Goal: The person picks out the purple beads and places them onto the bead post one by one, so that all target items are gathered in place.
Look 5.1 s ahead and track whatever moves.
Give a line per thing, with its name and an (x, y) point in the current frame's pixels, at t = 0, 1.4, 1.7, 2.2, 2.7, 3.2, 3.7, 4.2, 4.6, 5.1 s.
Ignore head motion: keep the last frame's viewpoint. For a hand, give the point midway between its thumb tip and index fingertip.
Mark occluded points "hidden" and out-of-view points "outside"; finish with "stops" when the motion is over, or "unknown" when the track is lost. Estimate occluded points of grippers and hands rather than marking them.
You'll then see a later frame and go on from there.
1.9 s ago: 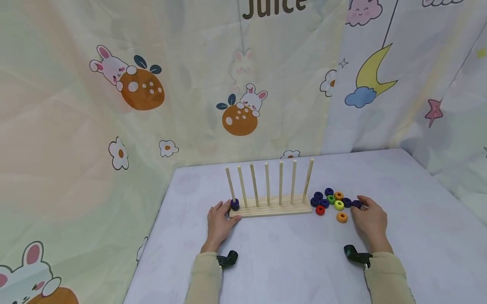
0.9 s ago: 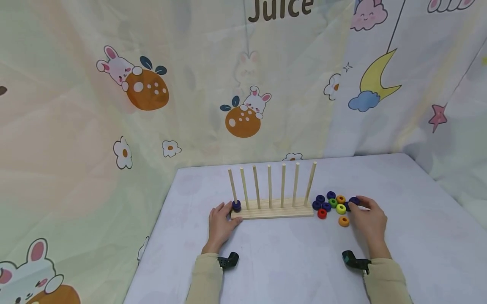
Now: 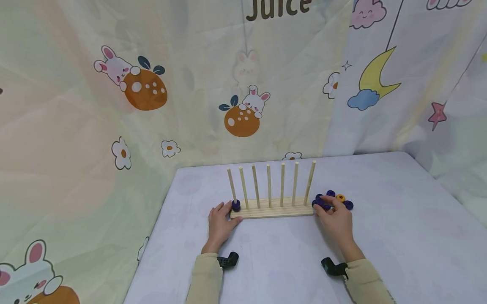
purple bead: (320, 202) (292, 208) (288, 200) (281, 193) (270, 187) (257, 184) (244, 176) (235, 166) (232, 164) (230, 166)
right hand: (321, 204) (293, 210) (287, 203) (280, 195) (270, 189) (255, 186) (242, 177) (234, 167) (231, 165) (228, 166)

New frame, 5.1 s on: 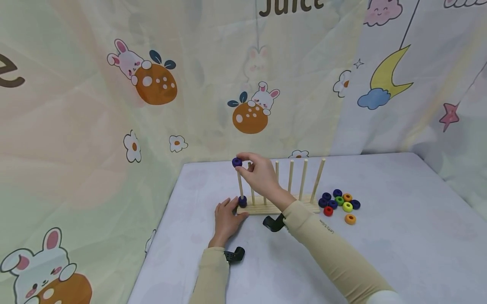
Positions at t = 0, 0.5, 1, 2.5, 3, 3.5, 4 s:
purple bead: (237, 162) (238, 166) (242, 197) stops
right hand: (237, 163) (238, 167) (239, 167) (256, 184) (272, 197) (288, 206) (305, 204)

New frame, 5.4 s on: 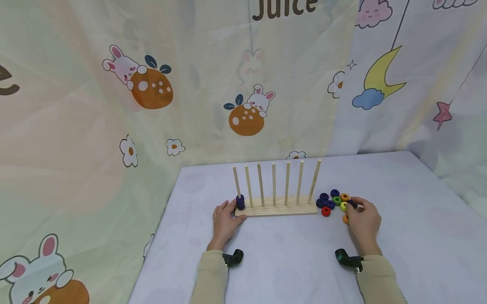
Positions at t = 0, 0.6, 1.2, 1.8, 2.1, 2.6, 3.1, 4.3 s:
purple bead: (353, 203) (353, 203) (352, 204) (352, 201) (346, 200) (336, 201) (321, 204) (291, 216)
right hand: (354, 202) (360, 203) (358, 205) (356, 202) (349, 200) (340, 201) (323, 207) (293, 217)

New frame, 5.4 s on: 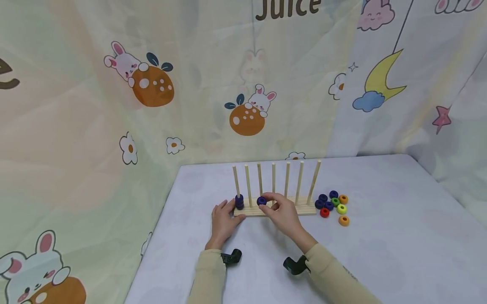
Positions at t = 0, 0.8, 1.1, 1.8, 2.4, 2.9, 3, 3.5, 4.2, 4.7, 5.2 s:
purple bead: (262, 201) (249, 184) (244, 177) (238, 166) (235, 165) (235, 168) (235, 168) (239, 194) stops
right hand: (262, 203) (250, 185) (244, 178) (239, 166) (234, 165) (235, 168) (235, 168) (236, 168) (244, 179) (254, 195) (268, 205)

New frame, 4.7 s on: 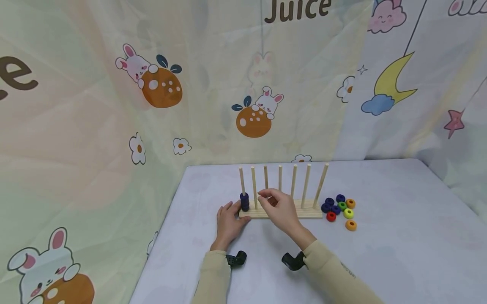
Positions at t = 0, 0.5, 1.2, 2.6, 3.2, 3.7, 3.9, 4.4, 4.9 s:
right hand: (260, 197) (274, 208) (298, 209) (345, 207) stops

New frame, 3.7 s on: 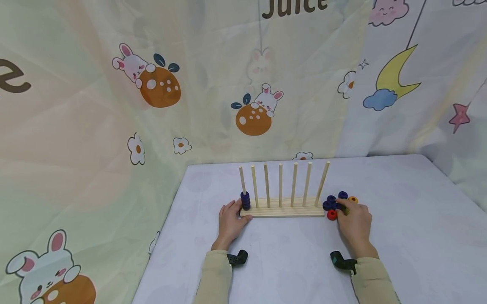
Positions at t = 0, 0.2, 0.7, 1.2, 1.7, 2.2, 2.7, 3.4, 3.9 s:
purple bead: (337, 206) (338, 207) (339, 209) (340, 206) (329, 206) (318, 209) (307, 213) (288, 217) (279, 214)
right hand: (341, 206) (342, 206) (342, 208) (343, 206) (331, 207) (319, 210) (308, 214) (289, 218) (279, 216)

